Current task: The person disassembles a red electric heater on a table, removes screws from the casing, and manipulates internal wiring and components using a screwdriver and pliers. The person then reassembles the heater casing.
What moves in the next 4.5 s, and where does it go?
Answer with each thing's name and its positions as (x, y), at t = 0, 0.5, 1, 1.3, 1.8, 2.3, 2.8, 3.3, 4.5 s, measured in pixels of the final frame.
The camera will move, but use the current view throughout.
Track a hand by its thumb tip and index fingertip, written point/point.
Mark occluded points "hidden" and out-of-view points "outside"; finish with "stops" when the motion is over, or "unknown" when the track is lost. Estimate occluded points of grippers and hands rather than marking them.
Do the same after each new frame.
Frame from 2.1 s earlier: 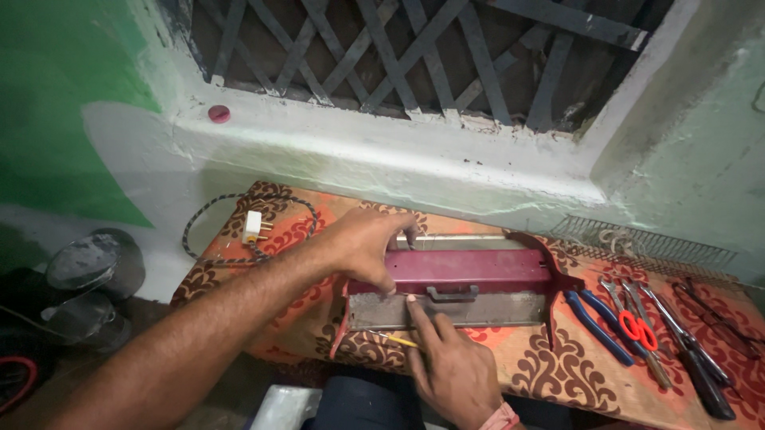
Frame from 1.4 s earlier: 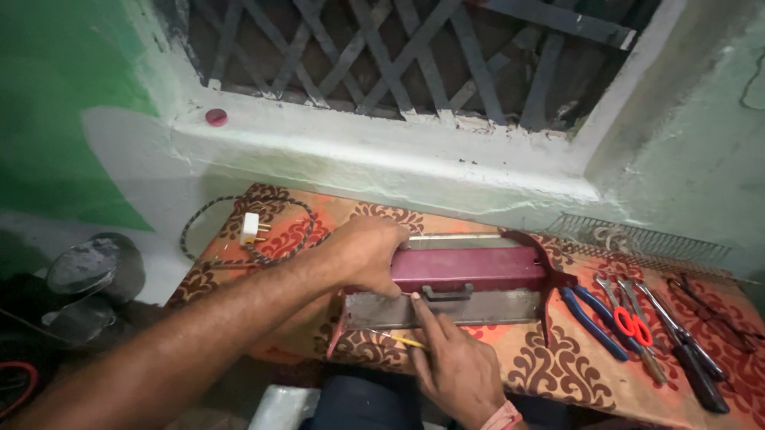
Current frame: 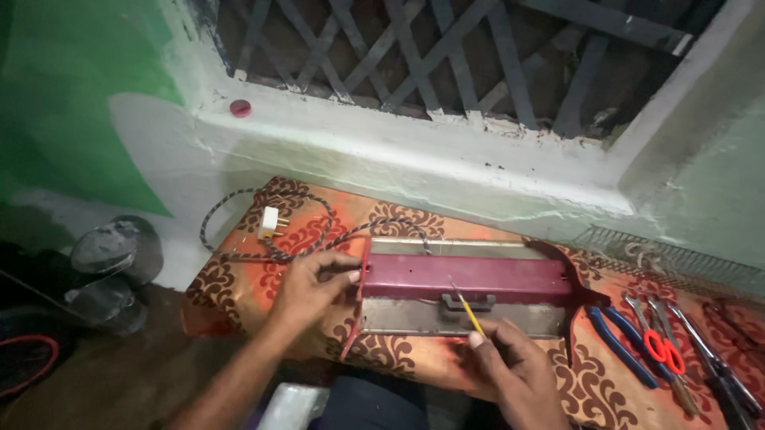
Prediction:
yellow-shaft screwdriver: (477, 326) (457, 266) (455, 257) (455, 256) (455, 258) stops
left hand: (353, 278)/(357, 263) (384, 322)/(358, 247) (383, 300)/(374, 245) (388, 303)/(378, 248) (387, 301)/(372, 233) (423, 368)/(418, 312) (425, 374)/(417, 309) (437, 376)/(425, 310) (444, 366)/(428, 309)
right hand: (474, 340)/(464, 331) (450, 325)/(455, 253) (451, 315)/(453, 245) (452, 316)/(452, 246) (453, 314)/(450, 246) (458, 318)/(448, 249) (464, 316)/(461, 258) stops

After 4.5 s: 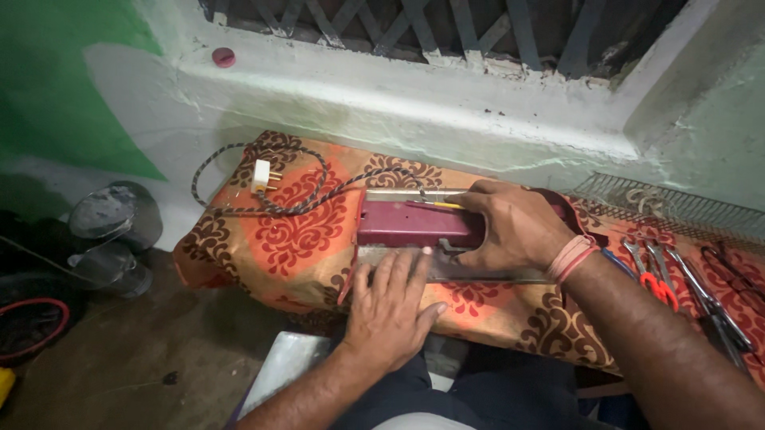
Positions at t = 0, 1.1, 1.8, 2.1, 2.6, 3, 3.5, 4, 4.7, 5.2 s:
yellow-shaft screwdriver: (455, 207) (456, 206) (455, 203) (459, 199) (460, 196) (460, 194) (461, 194) (461, 293) (453, 291) (450, 285)
left hand: (442, 307)/(426, 253) (442, 306)/(426, 249) (444, 301)/(437, 255) (406, 255)/(416, 227) (401, 182)/(417, 171) (423, 198)/(428, 194) (427, 193)/(429, 191) (428, 194)/(434, 193) (439, 198)/(438, 192) (437, 194)/(440, 192)
right hand: (458, 261)/(463, 201) (458, 261)/(464, 201) (458, 262)/(459, 195) (457, 259)/(455, 190) (448, 257)/(464, 197) (452, 256)/(467, 196) (451, 255)/(464, 196) (464, 303)/(464, 303) (444, 290)/(450, 281) (444, 288)/(452, 276)

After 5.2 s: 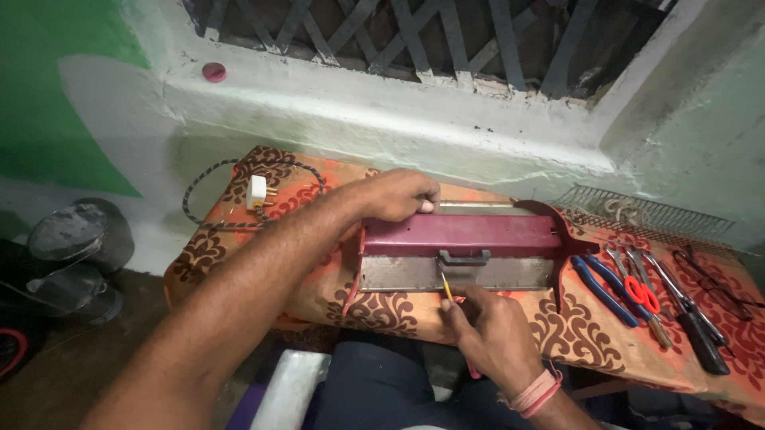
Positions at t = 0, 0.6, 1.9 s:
yellow-shaft screwdriver: (451, 299) (451, 293) (488, 246)
right hand: (446, 302)/(451, 290) (444, 296)/(448, 294) (470, 272)/(466, 218)

